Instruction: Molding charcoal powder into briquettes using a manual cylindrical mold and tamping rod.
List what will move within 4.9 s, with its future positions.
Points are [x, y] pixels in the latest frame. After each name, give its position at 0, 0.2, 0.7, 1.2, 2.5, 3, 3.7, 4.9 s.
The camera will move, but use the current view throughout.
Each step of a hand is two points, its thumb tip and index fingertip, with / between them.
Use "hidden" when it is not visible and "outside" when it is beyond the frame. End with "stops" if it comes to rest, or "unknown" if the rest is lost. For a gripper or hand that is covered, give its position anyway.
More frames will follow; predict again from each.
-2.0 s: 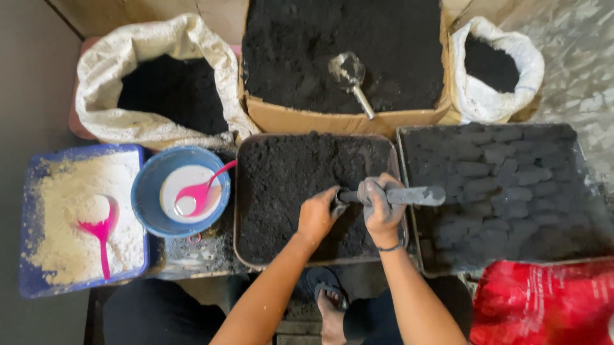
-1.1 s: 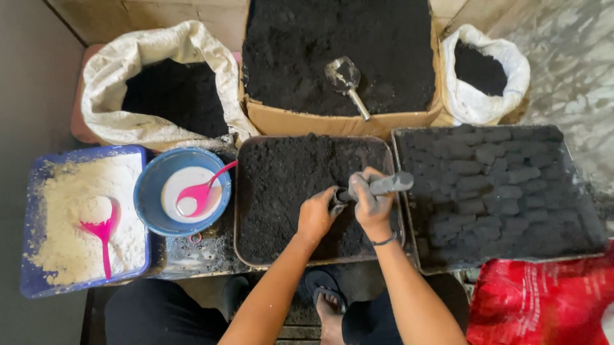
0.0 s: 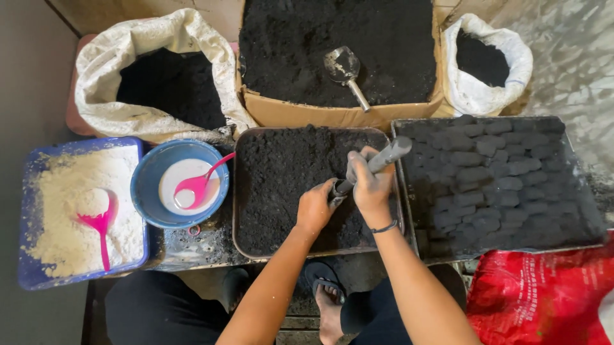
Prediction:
dark gray tamping rod: [373, 165] [373, 169] [378, 170] [394, 173] [381, 171] [381, 170] [381, 171] [375, 172]
right hand: [350, 153]/[359, 177] [349, 158]/[359, 182] [355, 160]/[365, 182] [373, 156]/[380, 177] [348, 163]/[356, 184] [346, 165]/[354, 185] [350, 163]/[357, 185] [345, 166]/[357, 188]

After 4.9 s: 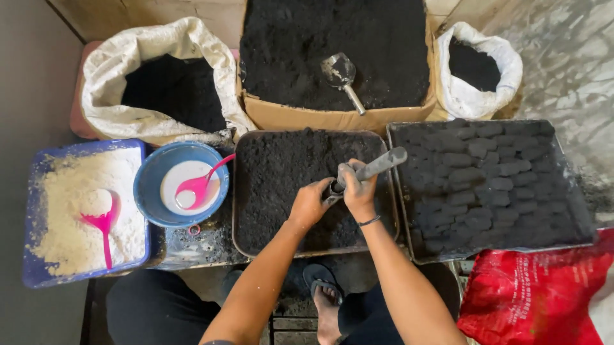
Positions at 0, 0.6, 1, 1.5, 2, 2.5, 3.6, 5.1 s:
dark gray tamping rod: [369, 170] [408, 177] [395, 160] [342, 175] [338, 177] [344, 180] [351, 152] [371, 283]
silver cylindrical mold: [333, 192] [334, 191] [335, 198] [323, 202] [315, 180] [307, 182] [293, 170] [334, 175]
left hand: [334, 199]/[334, 180] [335, 201]/[333, 182] [333, 206]/[335, 185] [329, 207]/[327, 188] [303, 169]/[312, 182] [304, 170]/[311, 177] [286, 160]/[296, 166] [338, 169]/[342, 172]
right hand: [341, 165]/[353, 185] [377, 157]/[374, 176] [375, 157]/[372, 163] [337, 176]/[336, 167] [326, 199]/[333, 182] [351, 184]/[357, 177] [337, 163]/[354, 154] [359, 242]/[352, 259]

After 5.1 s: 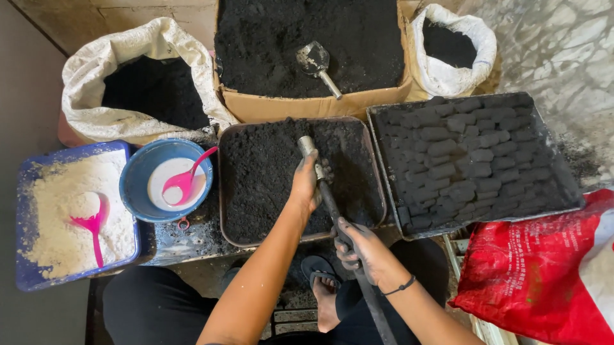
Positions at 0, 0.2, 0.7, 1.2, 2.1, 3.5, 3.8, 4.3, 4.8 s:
dark gray tamping rod: [353, 257] [353, 260] [353, 265] [356, 267] [365, 268] [350, 180] stops
silver cylindrical mold: [312, 157] [311, 162] [316, 168] [326, 175] [343, 190] [286, 169] stops
black charcoal briquette: hidden hidden hidden hidden hidden [334, 178] [334, 169] [337, 177] [347, 174]
left hand: [316, 151]/[320, 154] [315, 156]/[321, 158] [321, 163]/[324, 165] [334, 171]/[333, 175] [352, 184]/[344, 190] [300, 174]/[275, 162] [313, 172]/[297, 164] [349, 175]/[341, 169] [348, 165]/[345, 167]
right hand: [338, 218]/[333, 235] [337, 221]/[334, 238] [339, 224]/[339, 239] [339, 216]/[336, 226] [341, 224]/[353, 218] [332, 192]/[336, 165] [329, 183]/[345, 154] [327, 192]/[350, 157] [335, 185]/[367, 155]

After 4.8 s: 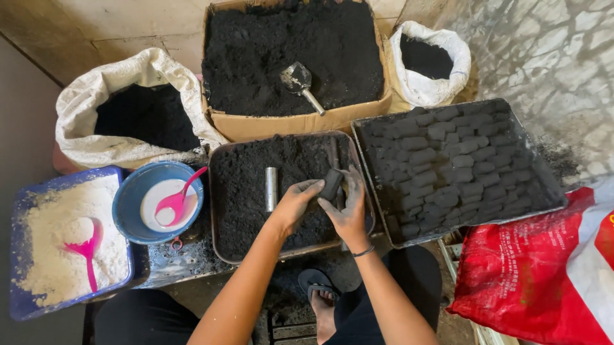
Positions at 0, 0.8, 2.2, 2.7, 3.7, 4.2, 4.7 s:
silver cylindrical mold: [272, 189] [272, 189] [272, 189] [272, 183] [283, 177] [280, 181] [308, 191]
left hand: [330, 178]/[329, 180] [344, 186]/[334, 187] [312, 194]/[311, 195] [283, 181]/[276, 179] [288, 192]/[278, 175] [284, 190]/[278, 172] [304, 201]/[306, 183]
right hand: [320, 197]/[349, 167] [327, 205]/[352, 172] [393, 203]/[376, 182] [347, 211]/[339, 194] [335, 203]/[348, 190] [330, 206]/[333, 193] [301, 198]/[304, 178]

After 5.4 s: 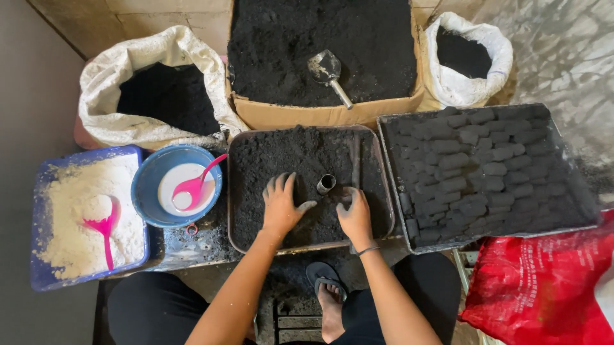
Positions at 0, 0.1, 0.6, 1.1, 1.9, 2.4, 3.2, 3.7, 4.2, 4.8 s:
left hand: [313, 204]/[293, 172] [310, 209]/[291, 173] [301, 220]/[288, 185] [287, 202]/[285, 192] [324, 164]/[320, 164] [290, 175]/[271, 166] [307, 179]/[288, 155] [298, 175]/[292, 163] [319, 163]/[312, 158] [326, 164]/[321, 165]
right hand: [340, 205]/[346, 189] [333, 206]/[345, 189] [317, 232]/[329, 201] [328, 207]/[329, 200] [334, 173]/[339, 163] [342, 178]/[343, 167] [307, 170]/[316, 152] [310, 167]/[316, 161] [335, 158]/[340, 149] [337, 181]/[339, 166]

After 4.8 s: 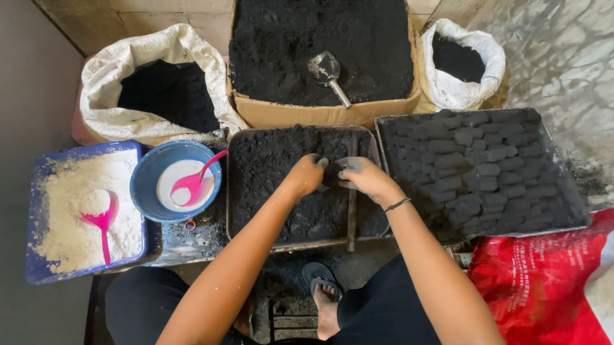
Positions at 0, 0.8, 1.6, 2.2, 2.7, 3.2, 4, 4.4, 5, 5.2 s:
left hand: [325, 160]/[320, 161] [299, 178]/[280, 153] [300, 172]/[292, 162] [315, 163]/[312, 158] [327, 163]/[325, 163] [312, 192]/[301, 170] [302, 195]/[301, 169] [301, 175]/[296, 170] [321, 183]/[311, 178] [327, 199]/[317, 170]
right hand: [336, 175]/[338, 162] [325, 160]/[335, 152] [310, 160]/[313, 154] [334, 162]/[338, 152] [333, 170]/[335, 157] [330, 174]/[333, 165] [329, 192]/[331, 174] [344, 174]/[344, 164] [341, 176]/[342, 160] [326, 175]/[332, 167]

